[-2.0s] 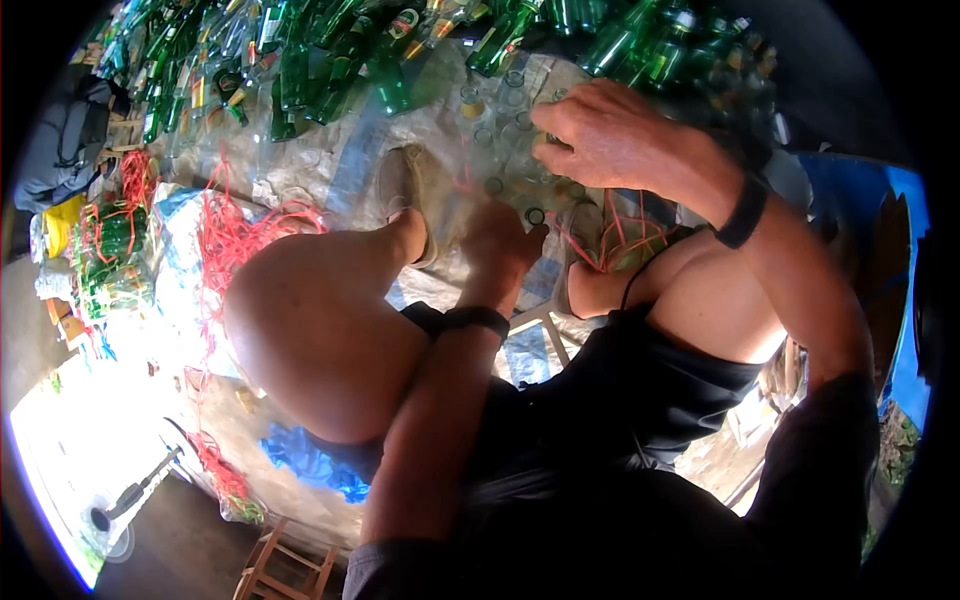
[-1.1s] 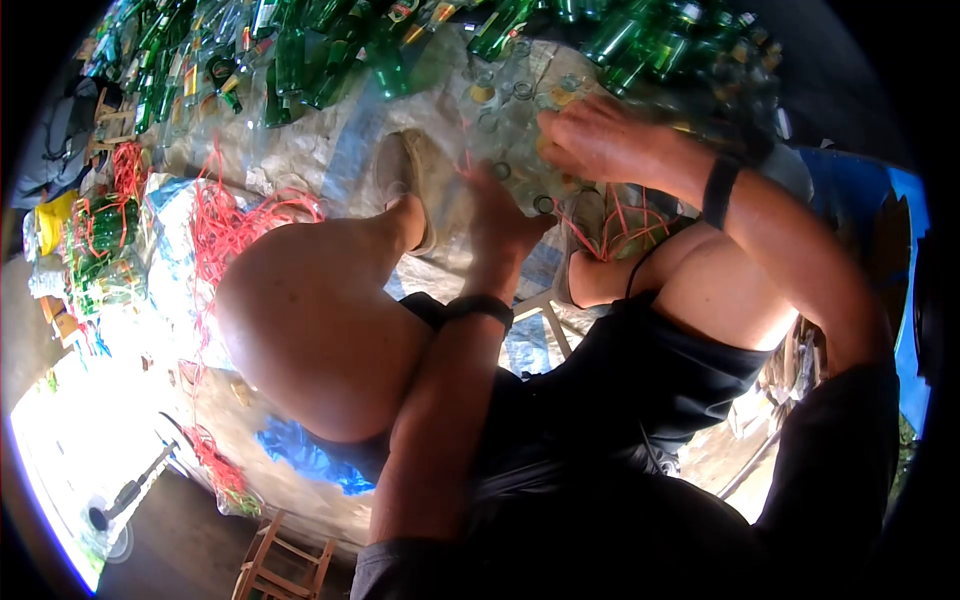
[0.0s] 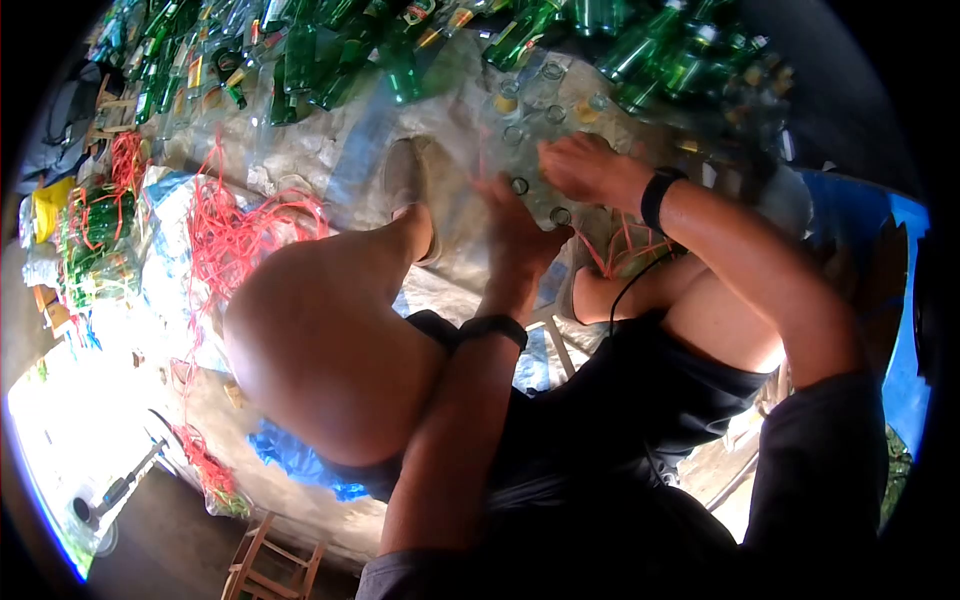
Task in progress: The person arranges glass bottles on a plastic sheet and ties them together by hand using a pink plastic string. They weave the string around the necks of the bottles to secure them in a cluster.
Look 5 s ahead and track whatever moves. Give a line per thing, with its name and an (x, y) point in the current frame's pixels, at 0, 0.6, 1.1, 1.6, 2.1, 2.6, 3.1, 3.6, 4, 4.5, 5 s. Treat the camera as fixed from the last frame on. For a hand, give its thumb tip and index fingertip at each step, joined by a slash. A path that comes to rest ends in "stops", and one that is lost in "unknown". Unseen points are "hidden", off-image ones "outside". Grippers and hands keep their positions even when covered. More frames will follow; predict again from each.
pink plastic string: (622, 243) (622, 243) (622, 243) (622, 243) (622, 243) (598, 251) (625, 205) (622, 251) stops
left hand: (574, 224)/(498, 158) (570, 224)/(503, 165) (568, 221)/(509, 170) (563, 227)/(510, 167) (558, 230)/(512, 177) (540, 223)/(501, 166) (596, 225)/(586, 209) (596, 231)/(594, 186) (604, 206)/(599, 188) stops
right hand: (555, 167)/(555, 154) (563, 176)/(568, 164) (564, 176)/(566, 162) (857, 124)/(837, 97) unknown

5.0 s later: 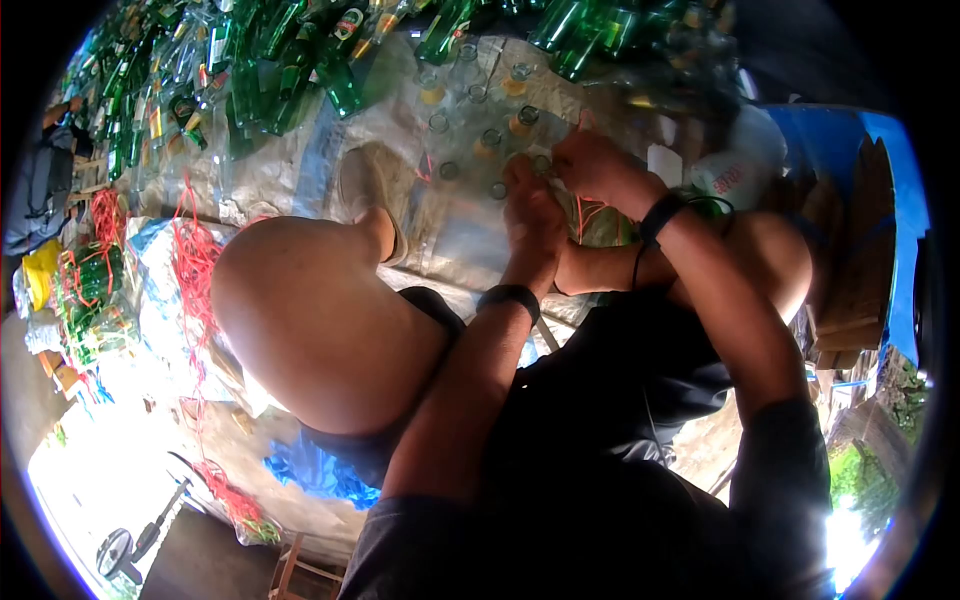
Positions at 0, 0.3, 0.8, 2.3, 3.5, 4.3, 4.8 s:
pink plastic string: (585, 210) (590, 147) (589, 152) (615, 93) (424, 106) (429, 103) (429, 115)
left hand: (546, 175)/(534, 162) (543, 170)/(534, 164) (564, 200)/(550, 175) (533, 195)/(543, 201) (488, 204)/(506, 207) (478, 198)/(497, 208) (477, 195)/(497, 204)
right hand: (561, 164)/(567, 167) (571, 189)/(569, 188) (567, 209)/(567, 205) (732, 18)/(743, 30) (450, 35)/(461, 31) (455, 44)/(475, 40) (493, 50)/(499, 54)

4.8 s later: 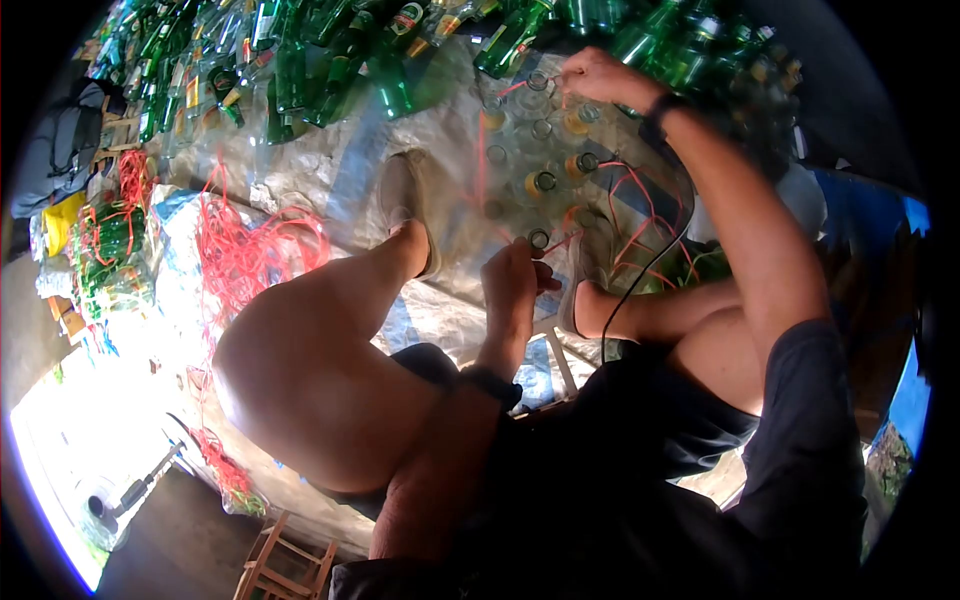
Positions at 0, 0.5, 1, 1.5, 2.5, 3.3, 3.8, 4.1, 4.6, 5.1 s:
pink plastic string: (483, 135) (482, 133) (486, 134) (486, 140) (489, 134) (600, 162) stops
left hand: (525, 238)/(542, 249) (519, 236)/(531, 245) (515, 228)/(525, 234) (547, 252)/(548, 248) (595, 215)/(568, 194) (592, 221)/(577, 201) (593, 222)/(572, 196) (586, 222)/(566, 191) (595, 230)/(570, 195) (591, 225)/(571, 198)
right hand: (561, 79)/(565, 83) (579, 90)/(580, 90) (606, 113)/(607, 113) (618, 146)/(606, 130) (606, 163)/(602, 157) (622, 230)/(618, 213) (613, 259)/(610, 256) (608, 264)/(606, 262) (592, 256)/(591, 252) (578, 237)/(577, 222)

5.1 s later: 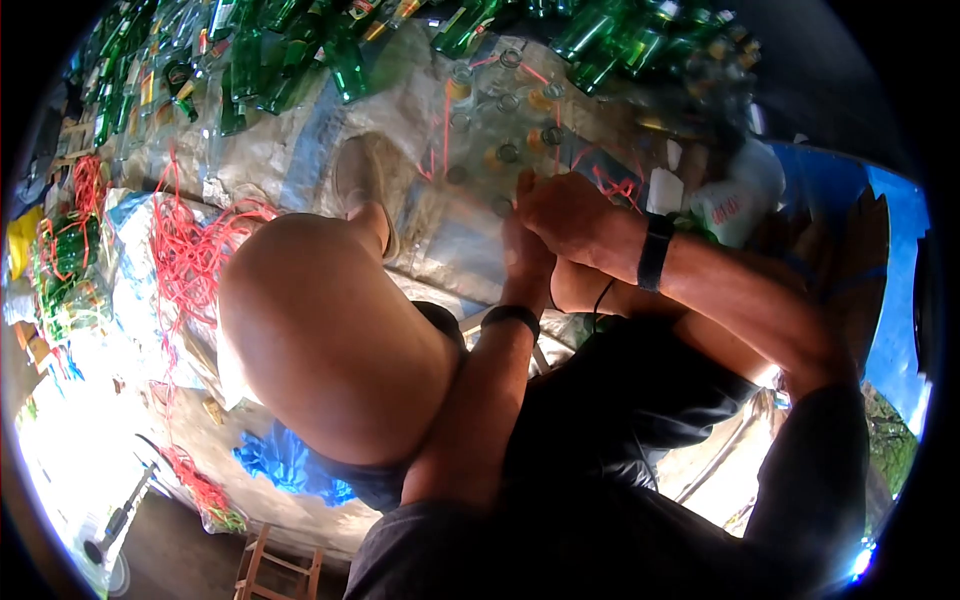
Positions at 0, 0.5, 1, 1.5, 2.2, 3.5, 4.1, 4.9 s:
pink plastic string: (558, 127) (560, 122) (559, 116) (538, 201) (538, 200) (623, 231) (626, 252) (629, 270)
left hand: (555, 195)/(533, 170) (552, 202)/(544, 203) (546, 198)/(543, 197) (547, 201)/(551, 198) (546, 202)/(548, 205) (556, 211)/(564, 218) (545, 207)/(551, 209) (539, 208)/(541, 207)
right hand: (543, 206)/(542, 191) (527, 212)/(532, 206) (525, 187)/(525, 181) (542, 167)/(549, 165) (556, 161)/(573, 166) (554, 256)/(548, 251) (757, 178)/(760, 167) (857, 252)/(849, 209)

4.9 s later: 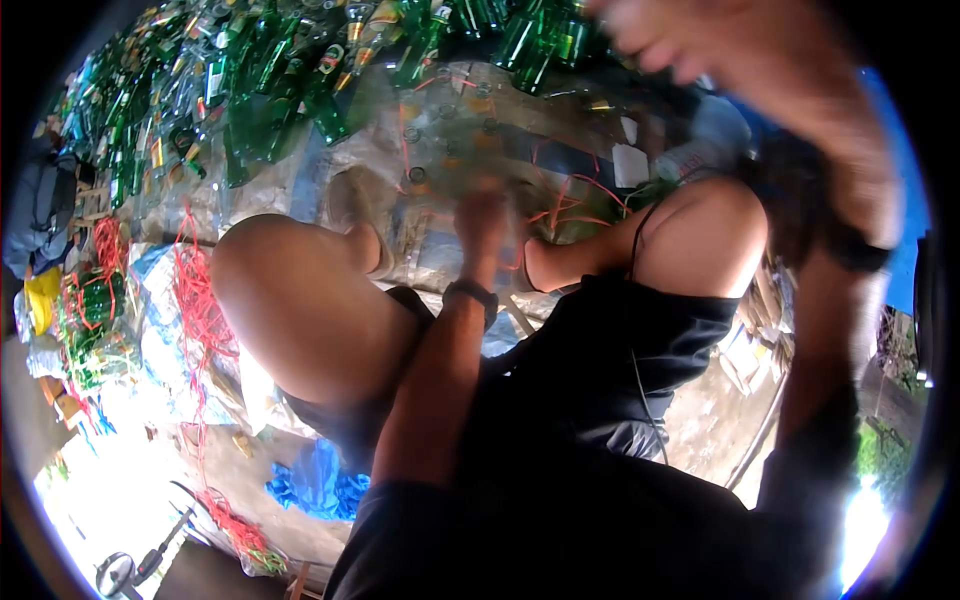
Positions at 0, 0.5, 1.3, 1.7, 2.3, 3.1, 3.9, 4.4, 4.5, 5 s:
pink plastic string: (558, 202) (528, 217) (511, 217) (408, 153) (490, 218) (483, 190) (471, 173) (468, 171) (467, 171) (452, 152)
left hand: (497, 192)/(500, 193) (480, 199)/(479, 209) (469, 201)/(476, 216) (462, 199)/(472, 212) (466, 201)/(473, 213) (469, 194)/(483, 203) (478, 192)/(493, 200) (485, 192)/(495, 198) stops
right hand: (643, 37)/(620, 18) (488, 180)/(479, 168) (472, 182)/(467, 172) (478, 184)/(459, 167) (468, 184)/(473, 179) (465, 175)/(473, 177) (472, 148)/(476, 155) (470, 166)/(454, 153) (472, 162)/(458, 157) (462, 162)/(447, 158)

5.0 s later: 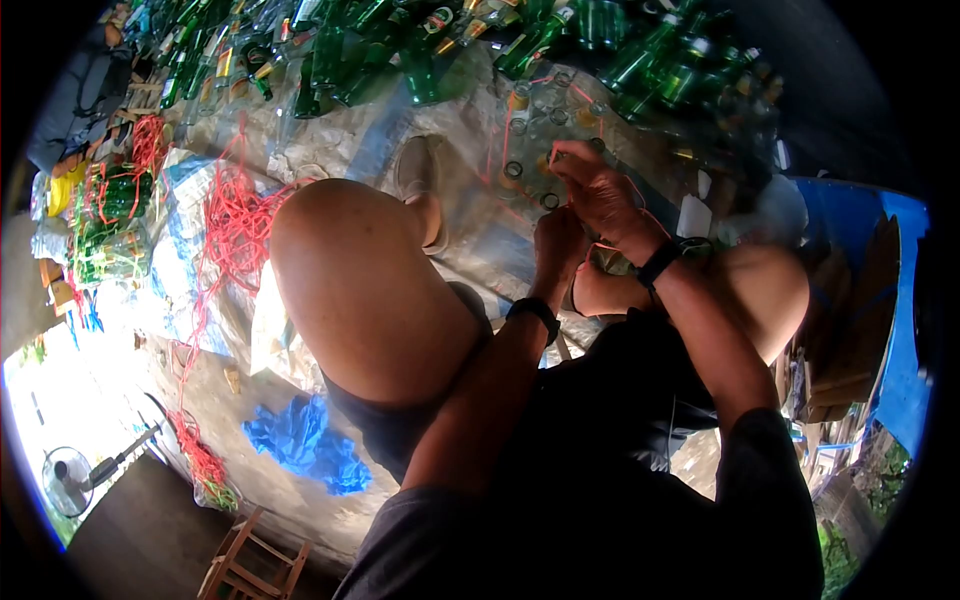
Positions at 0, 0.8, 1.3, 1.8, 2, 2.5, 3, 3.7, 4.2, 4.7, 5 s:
pink plastic string: (555, 157) (556, 154) (566, 206) (574, 222) (570, 215) (572, 219) (578, 239) (570, 224) (550, 224) stops
left hand: (574, 203)/(576, 217) (577, 205)/(575, 216) (571, 211)/(578, 220) (559, 214)/(561, 216) (556, 214)/(558, 215) (551, 230)/(556, 232) (558, 218)/(558, 222) (545, 179)/(541, 189) (514, 197)/(514, 193) (514, 201)/(510, 196) (521, 211)/(515, 211)
right hand: (566, 172)/(554, 164) (568, 172)/(553, 160) (549, 155)/(547, 148) (562, 173)/(546, 150) (571, 197)/(547, 147) (570, 185)/(551, 154) stops

